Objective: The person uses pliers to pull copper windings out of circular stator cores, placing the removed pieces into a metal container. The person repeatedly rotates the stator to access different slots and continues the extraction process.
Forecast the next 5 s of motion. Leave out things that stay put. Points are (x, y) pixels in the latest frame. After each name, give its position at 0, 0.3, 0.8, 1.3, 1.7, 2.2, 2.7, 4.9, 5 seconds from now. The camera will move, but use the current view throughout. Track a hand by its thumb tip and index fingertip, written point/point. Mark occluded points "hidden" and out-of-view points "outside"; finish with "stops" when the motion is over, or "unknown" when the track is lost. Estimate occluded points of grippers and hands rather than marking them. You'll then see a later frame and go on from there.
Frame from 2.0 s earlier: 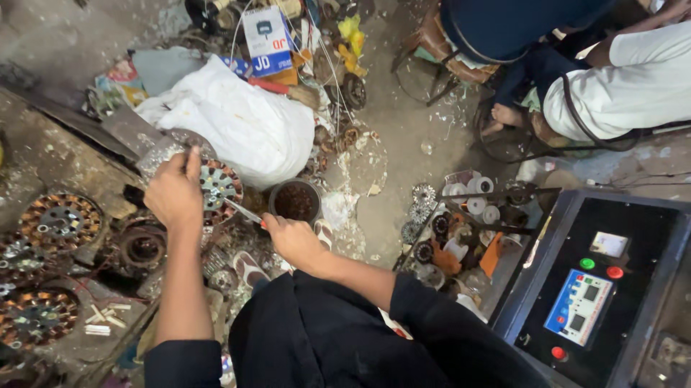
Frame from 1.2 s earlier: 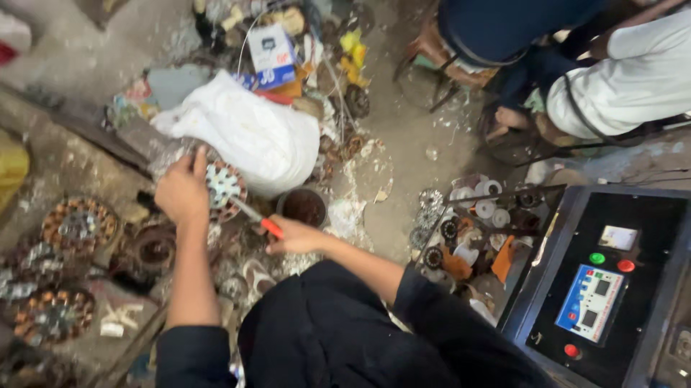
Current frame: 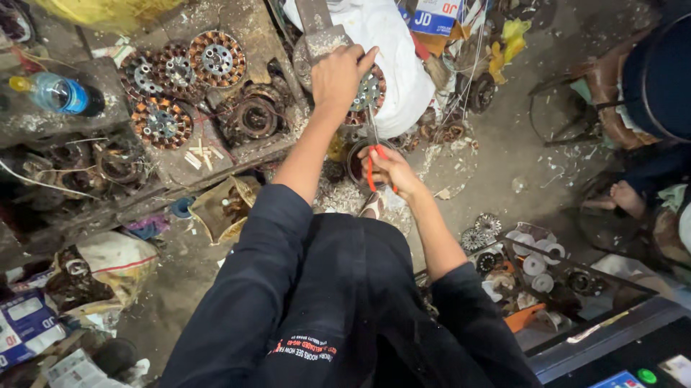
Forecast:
red-handled pliers: (377, 149) (374, 144) (369, 160) (364, 150) (356, 154) (379, 132) (366, 140) (401, 203) (393, 189)
round stator core with copper windings: (357, 94) (357, 92) (354, 89) (355, 89) (352, 92) (362, 80) (351, 89) hidden (356, 91)
left hand: (374, 51)/(355, 61) (373, 49)/(355, 60) (372, 46)/(353, 58) (372, 49)/(353, 60) (368, 56)/(349, 60) (369, 35)/(355, 38) (374, 54)/(358, 50) unknown
right hand: (368, 152)/(366, 151) (366, 148)/(372, 143) (368, 167)/(356, 167) (370, 159)/(358, 159) (346, 155)/(347, 156) (372, 141)/(372, 139) (363, 151)/(365, 142) (398, 201)/(394, 199) (392, 190)/(389, 189)

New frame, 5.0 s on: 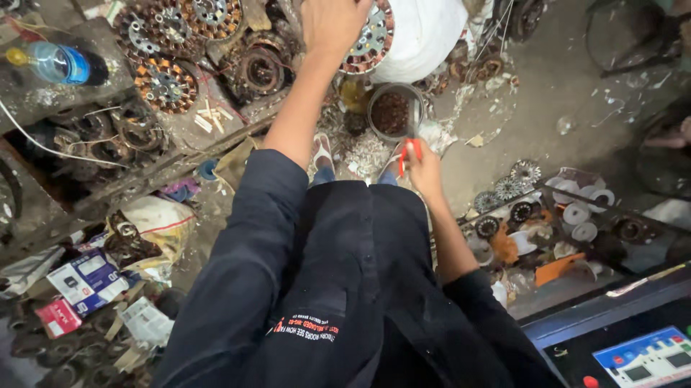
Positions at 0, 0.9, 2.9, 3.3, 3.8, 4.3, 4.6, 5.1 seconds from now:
red-handled pliers: (411, 144) (390, 94) (375, 92) (386, 112) (379, 109) (384, 101) (388, 123) (370, 109)
round stator core with copper windings: (360, 36) (362, 35) (353, 26) (361, 52) (356, 46) stops
left hand: outside outside outside outside/(356, 13) outside/(357, 7) stops
right hand: (409, 146)/(407, 144) (398, 109)/(395, 102) (373, 102)/(379, 98) (378, 117)/(373, 121) (373, 109)/(372, 110) (379, 98)/(382, 90) (386, 125)/(375, 125) (371, 112)/(362, 121)

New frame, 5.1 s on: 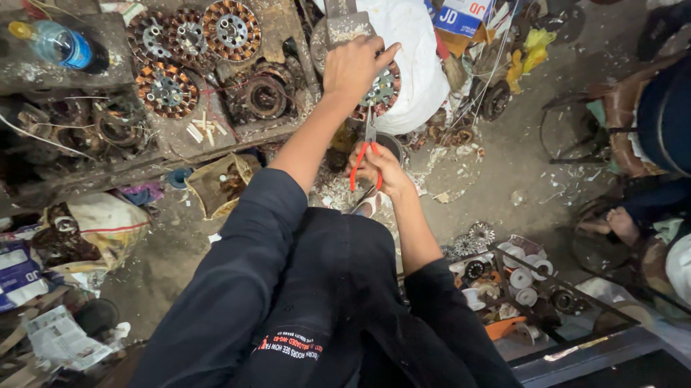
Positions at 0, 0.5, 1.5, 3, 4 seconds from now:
round stator core with copper windings: (371, 86) (372, 93) (378, 90) (370, 89) (379, 70)
left hand: (396, 49)/(374, 56) (398, 56)/(375, 61) (412, 57)/(390, 56) (398, 48)/(380, 50) (404, 34)/(385, 39)
right hand: (368, 149)/(358, 155) (359, 152)/(356, 157) (373, 146)/(378, 148) (380, 154)/(384, 143) (382, 135)/(384, 127)

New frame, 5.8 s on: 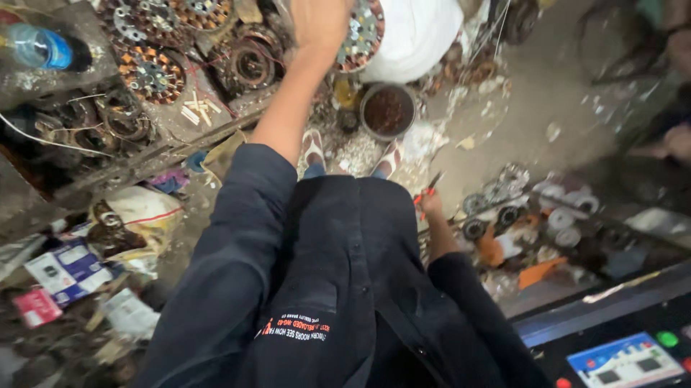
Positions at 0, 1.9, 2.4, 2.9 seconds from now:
red-handled pliers: (429, 192) (382, 152) (370, 114) (368, 103)
right hand: (418, 172)/(415, 176) (376, 155)/(379, 155) (366, 122)/(376, 116) (365, 113)/(371, 113)

